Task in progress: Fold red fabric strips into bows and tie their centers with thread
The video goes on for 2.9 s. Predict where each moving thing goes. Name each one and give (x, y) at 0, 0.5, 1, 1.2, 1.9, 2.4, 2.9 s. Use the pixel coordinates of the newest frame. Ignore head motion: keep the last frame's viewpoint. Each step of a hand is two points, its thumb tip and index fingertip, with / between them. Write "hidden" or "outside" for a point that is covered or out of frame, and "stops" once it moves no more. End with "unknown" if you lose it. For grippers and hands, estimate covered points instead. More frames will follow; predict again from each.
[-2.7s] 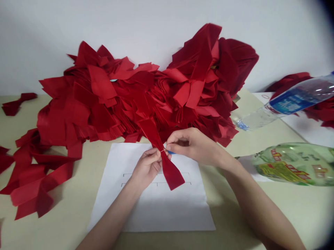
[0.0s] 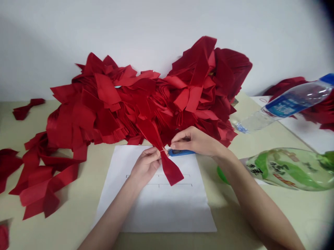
red fabric bow: (162, 152) (171, 162) (173, 169) (175, 173) (170, 168) (165, 159) (169, 176)
left hand: (164, 150)/(166, 153) (171, 158)/(170, 165) (175, 167)/(173, 167) (177, 174)/(170, 170) (171, 167)/(165, 160) (167, 157)/(158, 152) (167, 176)/(169, 168)
right hand: (171, 146)/(170, 150) (169, 152)/(169, 156) (169, 160)/(170, 161) (168, 165)/(167, 165) (178, 163)/(176, 168) (172, 157)/(171, 163) (170, 165)/(168, 169)

